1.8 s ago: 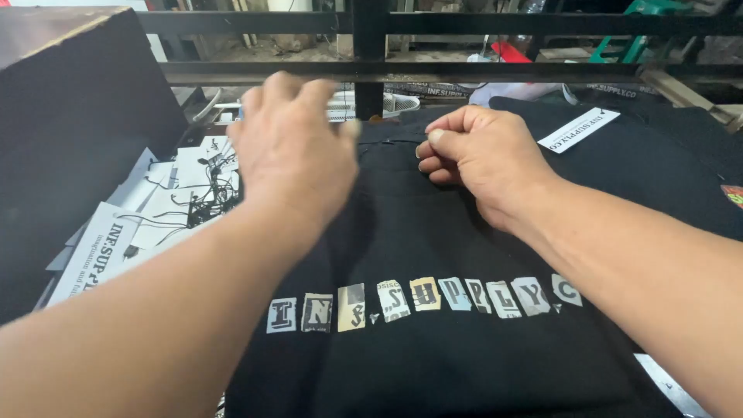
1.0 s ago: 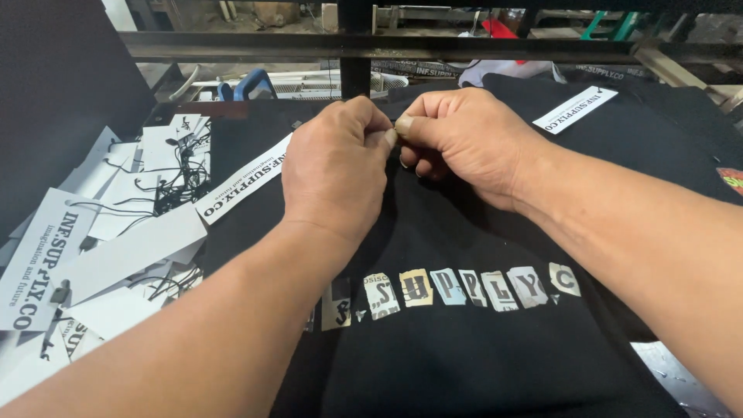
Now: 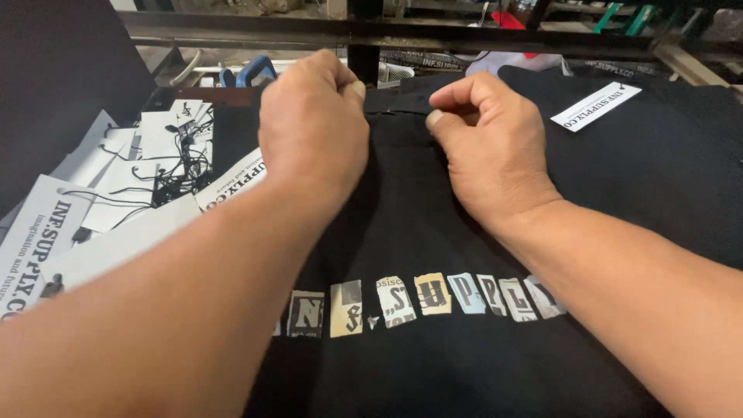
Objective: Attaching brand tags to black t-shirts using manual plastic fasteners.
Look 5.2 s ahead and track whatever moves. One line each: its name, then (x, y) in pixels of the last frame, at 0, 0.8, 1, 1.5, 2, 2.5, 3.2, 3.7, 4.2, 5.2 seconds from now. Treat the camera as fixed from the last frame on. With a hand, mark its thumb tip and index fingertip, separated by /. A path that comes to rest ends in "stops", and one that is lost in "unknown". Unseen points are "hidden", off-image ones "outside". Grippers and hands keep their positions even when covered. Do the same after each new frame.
black string tag fastener: (398, 113) (379, 105) (382, 107) (385, 111) (382, 111) (384, 111) (383, 105) (384, 107) stops
white INF.SUPPLY.CO hang tag: (236, 180) (236, 185) (246, 176) (243, 180) (241, 183) (252, 168) (242, 178) stops
left hand: (352, 86)/(355, 95) (363, 109)/(366, 122) (366, 107)/(369, 116) (363, 102)/(367, 114) (356, 98)/(361, 112) (352, 97)/(358, 112) (351, 108)/(366, 114) (353, 107)/(366, 114) (352, 104)/(367, 114) (364, 102)/(373, 111)
right hand: (437, 116)/(432, 109) (391, 93)/(396, 107) (391, 97)/(396, 111) (402, 112)/(398, 117) (403, 116)/(401, 115) (403, 110)/(408, 122) (409, 99)/(407, 123) stops

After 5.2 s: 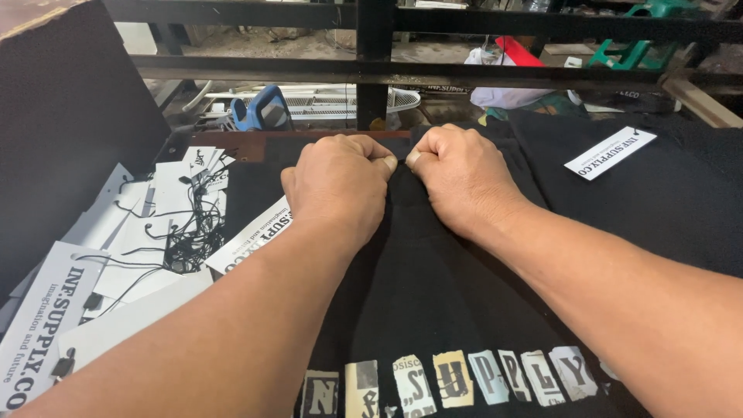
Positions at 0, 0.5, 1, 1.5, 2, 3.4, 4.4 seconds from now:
left hand: (377, 158)/(385, 164) (358, 151)/(373, 145) (375, 163)/(386, 167) (375, 161)/(389, 168) (365, 150)/(376, 156) (360, 159)/(376, 168) (360, 157)/(381, 160)
right hand: (422, 152)/(418, 176) (423, 151)/(417, 174) (423, 157)/(412, 156) (420, 146)/(407, 148) (403, 159)/(394, 153) (410, 159)/(403, 166) (433, 155)/(413, 142)

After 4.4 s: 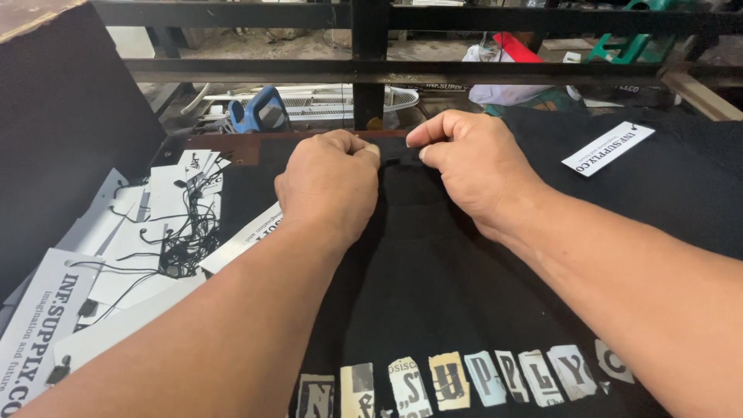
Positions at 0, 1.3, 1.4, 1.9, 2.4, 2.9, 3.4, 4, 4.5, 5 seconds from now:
left hand: (356, 157)/(376, 160) (372, 160)/(384, 167) (366, 154)/(380, 160) (358, 152)/(373, 157) (362, 160)/(377, 163) (383, 163)/(389, 171) (372, 158)/(380, 167) (379, 160)/(387, 170) (385, 159)/(390, 178) (369, 148)/(379, 160)
right hand: (429, 155)/(409, 141) (413, 159)/(407, 169) (412, 157)/(402, 169) (402, 152)/(395, 155) (401, 152)/(399, 165) (401, 154)/(397, 173) (407, 148)/(400, 154) (402, 147)/(399, 157) (414, 142)/(409, 143) (413, 159)/(405, 167)

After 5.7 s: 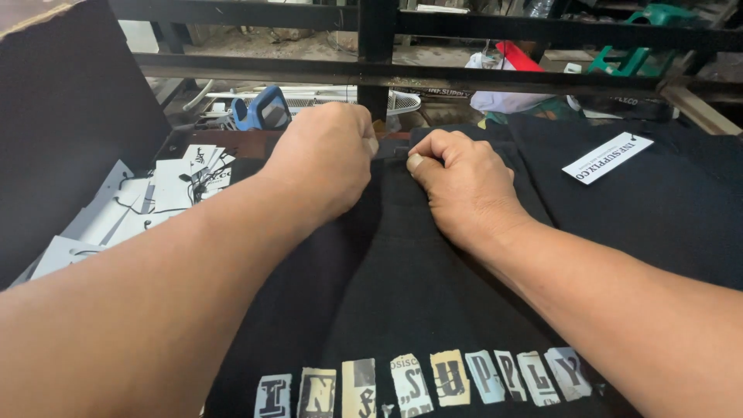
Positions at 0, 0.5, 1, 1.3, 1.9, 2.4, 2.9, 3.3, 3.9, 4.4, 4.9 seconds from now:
left hand: (362, 145)/(364, 141) (365, 147)/(364, 151) (360, 144)/(362, 148) (361, 149)/(369, 154) (360, 154)/(371, 154) (361, 152)/(372, 155) (366, 151)/(375, 153) (368, 148)/(374, 157) (373, 146)/(378, 156) (376, 149)/(384, 160) (374, 157)/(384, 163)

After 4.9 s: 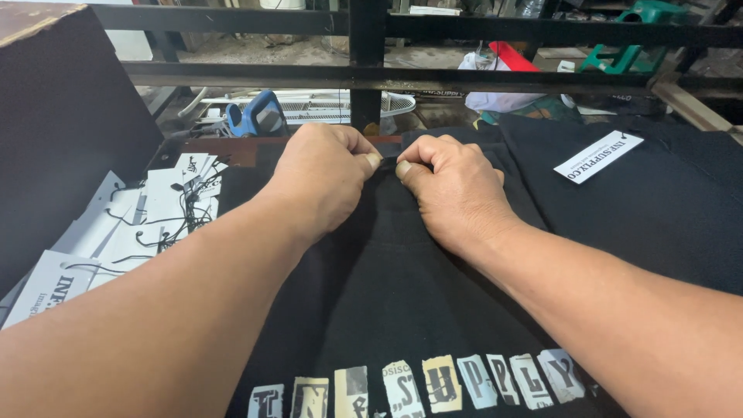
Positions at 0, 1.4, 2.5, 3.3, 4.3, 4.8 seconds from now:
left hand: (365, 163)/(375, 168) (353, 160)/(366, 162) (359, 160)/(369, 161) (367, 153)/(372, 157) (365, 152)/(366, 158) (354, 144)/(360, 148)

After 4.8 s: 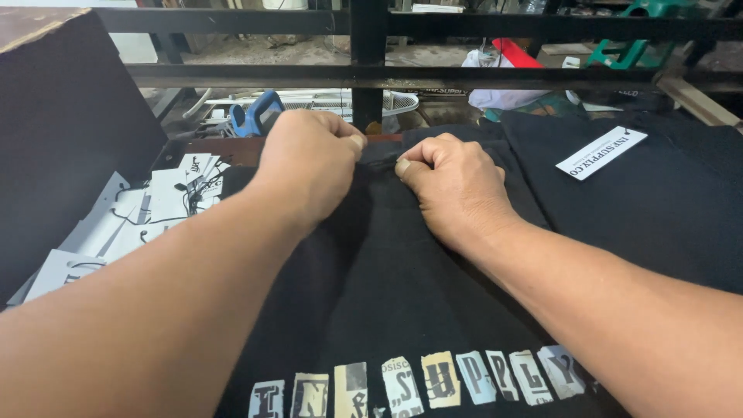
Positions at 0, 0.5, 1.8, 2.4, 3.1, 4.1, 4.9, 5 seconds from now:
black string tag fastener: (384, 160) (386, 158) (389, 160) (390, 160) (391, 163) (389, 161) (400, 162) (399, 162)
left hand: (354, 141)/(360, 145) (360, 159)/(371, 162) (355, 154)/(368, 160) (362, 155)/(372, 163) (357, 154)/(370, 160) (362, 157)/(373, 168) (376, 167)/(374, 169) (380, 162)/(379, 163)
right hand: (412, 161)/(398, 172) (410, 160)/(398, 173) (399, 163)/(390, 152) (398, 162)/(391, 154) (407, 165)/(399, 159) (410, 165)/(400, 171) (422, 170)/(407, 169) (422, 170)/(407, 169)

